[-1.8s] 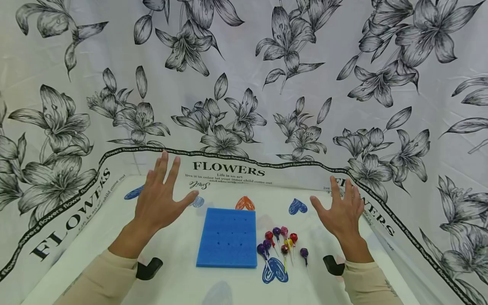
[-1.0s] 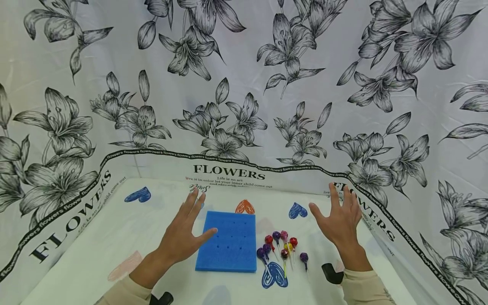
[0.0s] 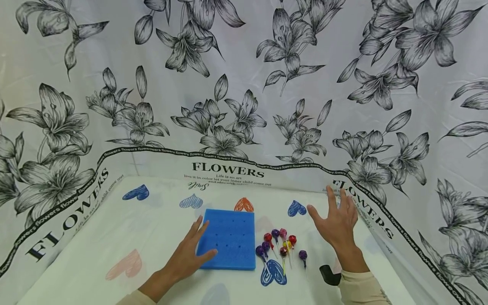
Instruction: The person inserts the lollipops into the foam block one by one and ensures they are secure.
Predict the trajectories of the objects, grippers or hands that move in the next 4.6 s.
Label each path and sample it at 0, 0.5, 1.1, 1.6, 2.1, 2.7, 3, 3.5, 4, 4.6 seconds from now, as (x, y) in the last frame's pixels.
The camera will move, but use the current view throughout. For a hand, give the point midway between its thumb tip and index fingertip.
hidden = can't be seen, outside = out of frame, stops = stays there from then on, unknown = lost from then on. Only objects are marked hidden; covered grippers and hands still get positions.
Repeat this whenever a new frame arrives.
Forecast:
purple lollipop: (303, 256) (303, 256) (303, 256) (303, 256) (303, 256) (303, 256) (303, 256) (303, 256) (302, 256) (306, 238)
left hand: (207, 236) (205, 245) (205, 251) (204, 251) unknown
right hand: (315, 197) (315, 199) (313, 200) (310, 198) (307, 204) (304, 224) (300, 233) (296, 249) (295, 253) (300, 236)

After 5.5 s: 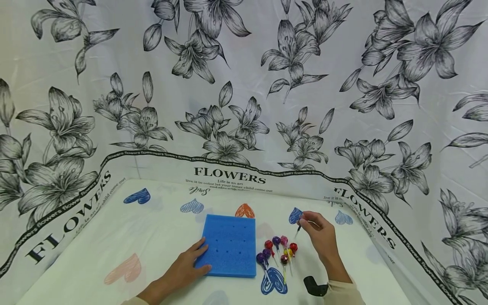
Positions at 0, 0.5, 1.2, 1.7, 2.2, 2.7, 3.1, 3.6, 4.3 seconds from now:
purple lollipop: (300, 223) (291, 207) (264, 196) (249, 193) (237, 197) (230, 205) (226, 212) (224, 216) (223, 219)
right hand: (297, 219) (288, 206) (261, 195) (244, 192) (231, 197) (224, 204) (219, 210) (217, 214) (215, 218)

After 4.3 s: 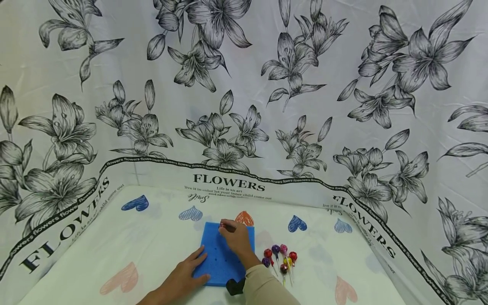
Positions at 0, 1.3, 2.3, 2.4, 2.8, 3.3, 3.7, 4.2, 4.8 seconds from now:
right hand: (214, 225) (243, 199) (289, 214) (293, 217) (296, 229) (294, 239) (293, 247) (289, 256) (291, 254)

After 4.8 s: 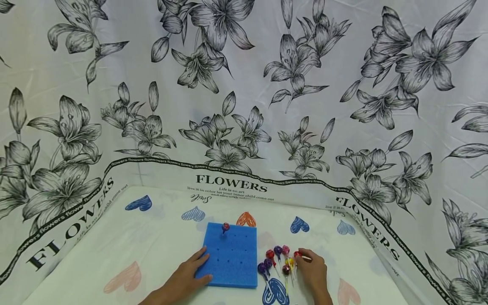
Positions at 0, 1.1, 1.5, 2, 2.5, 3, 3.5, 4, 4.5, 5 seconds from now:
red lollipop: (297, 255) (300, 225) (291, 214) (275, 208) (261, 207) (251, 210) (246, 215) (240, 221) (240, 224) (238, 226)
right hand: (293, 255) (296, 223) (286, 211) (270, 204) (256, 202) (246, 208) (240, 213) (235, 219) (234, 221) (232, 224)

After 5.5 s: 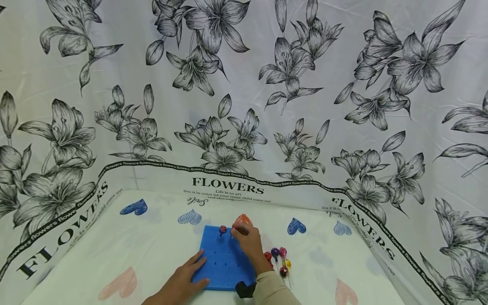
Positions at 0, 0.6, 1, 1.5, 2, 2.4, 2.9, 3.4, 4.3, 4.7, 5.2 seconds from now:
pink lollipop: (283, 252) (283, 252) (283, 252) (283, 252) (283, 252) (283, 252) (283, 252) (283, 252) (283, 250) (284, 247) (286, 239)
right hand: (227, 229) (234, 218) (246, 209) (267, 207) (283, 222) (286, 234) (281, 244) (279, 249) (278, 251) (280, 246) (282, 235)

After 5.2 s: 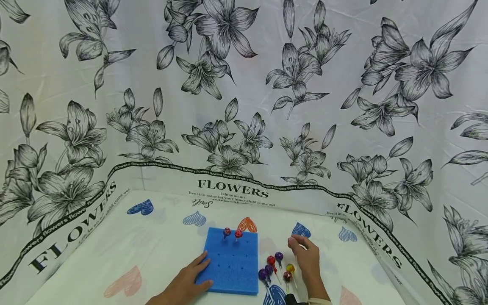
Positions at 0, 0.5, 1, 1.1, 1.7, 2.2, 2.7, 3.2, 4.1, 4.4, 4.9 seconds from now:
pink lollipop: (291, 242) (291, 230) (286, 220) (284, 219) (271, 217) (262, 219) (260, 224) (255, 231) (251, 235) stops
right hand: (286, 239) (288, 227) (283, 218) (280, 217) (267, 215) (258, 217) (255, 222) (251, 227) (245, 232) (245, 233) (251, 225)

